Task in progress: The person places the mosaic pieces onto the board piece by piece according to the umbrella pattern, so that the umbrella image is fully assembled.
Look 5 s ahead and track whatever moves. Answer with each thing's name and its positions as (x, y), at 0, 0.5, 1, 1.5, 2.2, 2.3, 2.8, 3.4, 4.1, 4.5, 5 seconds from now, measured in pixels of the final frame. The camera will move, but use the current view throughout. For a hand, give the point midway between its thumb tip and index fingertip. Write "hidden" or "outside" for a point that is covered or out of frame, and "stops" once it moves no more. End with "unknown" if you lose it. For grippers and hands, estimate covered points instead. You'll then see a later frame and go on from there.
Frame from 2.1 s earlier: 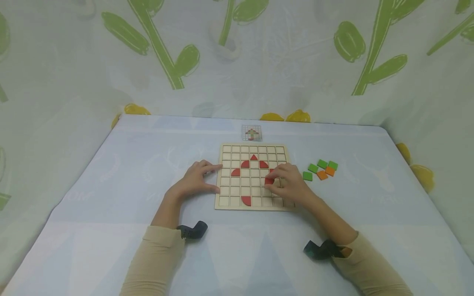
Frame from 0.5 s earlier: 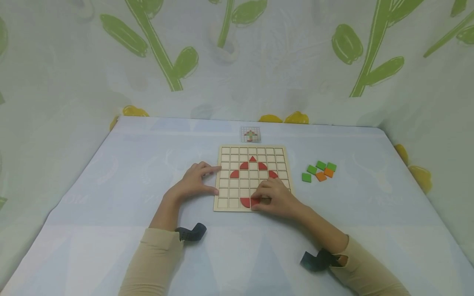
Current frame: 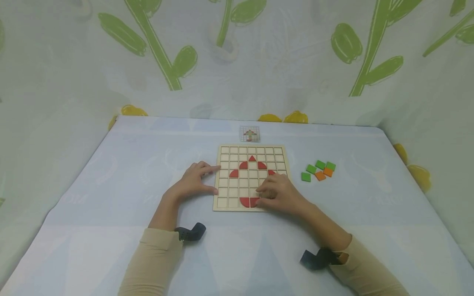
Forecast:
orange square tile: (320, 176) (320, 176) (320, 176) (320, 176) (320, 176) (321, 176) (320, 176) (319, 178) (312, 178) (307, 175) (299, 174)
right hand: (255, 200) (266, 193) (282, 189) (295, 186) (315, 179) (317, 178) (320, 177) (319, 179) (312, 178) (306, 176) (298, 176)

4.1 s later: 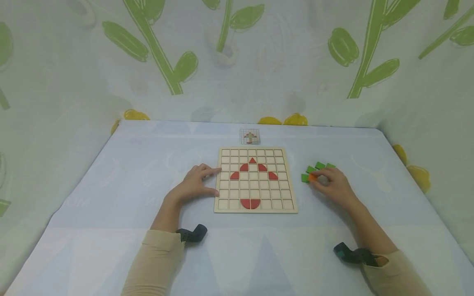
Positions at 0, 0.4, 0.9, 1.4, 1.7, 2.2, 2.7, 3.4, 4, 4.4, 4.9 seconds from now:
orange square tile: (312, 178) (306, 176) (299, 175) (290, 175) (285, 174) (275, 173) (264, 173) (254, 175) stops
right hand: (312, 179) (306, 178) (298, 177) (288, 176) (283, 176) (272, 174) (260, 175) (252, 178) (252, 178) (255, 176) (263, 176)

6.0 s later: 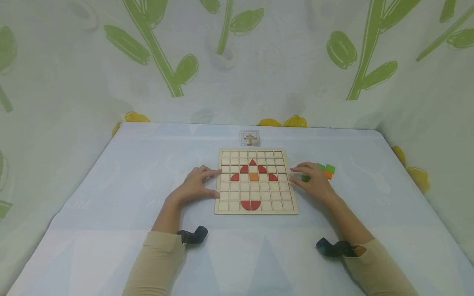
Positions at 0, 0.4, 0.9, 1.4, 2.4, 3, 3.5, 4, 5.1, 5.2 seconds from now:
orange square tile: (328, 174) (328, 174) (328, 174) (328, 174) (325, 177) (318, 183) (312, 182) (301, 182) (274, 184) (272, 185)
right hand: (290, 176) (299, 175) (311, 176) (324, 176) (324, 178) (317, 184) (311, 183) (301, 183) (271, 187) (268, 187)

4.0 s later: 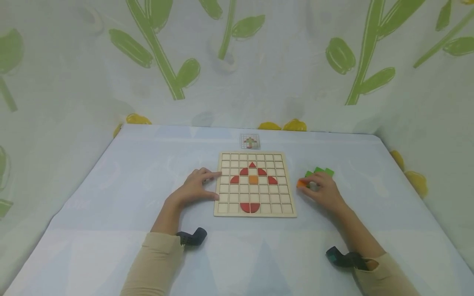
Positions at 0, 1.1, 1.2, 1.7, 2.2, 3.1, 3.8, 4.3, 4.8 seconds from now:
orange square tile: (301, 184) (274, 187) (271, 187) (259, 192) (255, 196) stops
right hand: (300, 186) (270, 189) (268, 190) (255, 195) (252, 199) (254, 198) (268, 192) (282, 189) (295, 186)

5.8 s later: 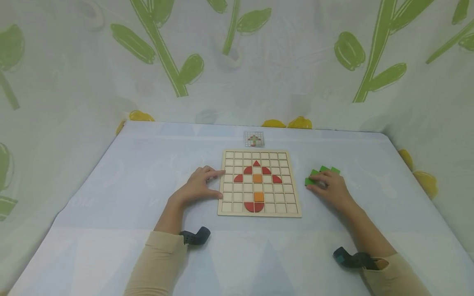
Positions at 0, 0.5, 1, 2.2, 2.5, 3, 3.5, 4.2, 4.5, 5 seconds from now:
green square tile: (309, 181) (304, 180) (300, 177) (282, 172) (278, 171) (270, 169) (260, 168) stops
right hand: (308, 184) (303, 182) (299, 179) (280, 174) (276, 173) (268, 171) (256, 170) (254, 169) (255, 169) (263, 169)

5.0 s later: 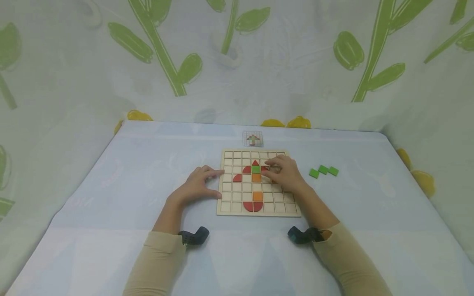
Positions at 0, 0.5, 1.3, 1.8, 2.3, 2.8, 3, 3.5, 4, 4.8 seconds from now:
green square tile: (314, 173) (314, 173) (314, 173) (314, 173) (313, 173) (309, 175) (306, 174) (297, 172) (288, 171) (271, 175)
right hand: (262, 169) (273, 169) (299, 173) (311, 175) (313, 175) (308, 175) (305, 174) (296, 174) (286, 173) (269, 176)

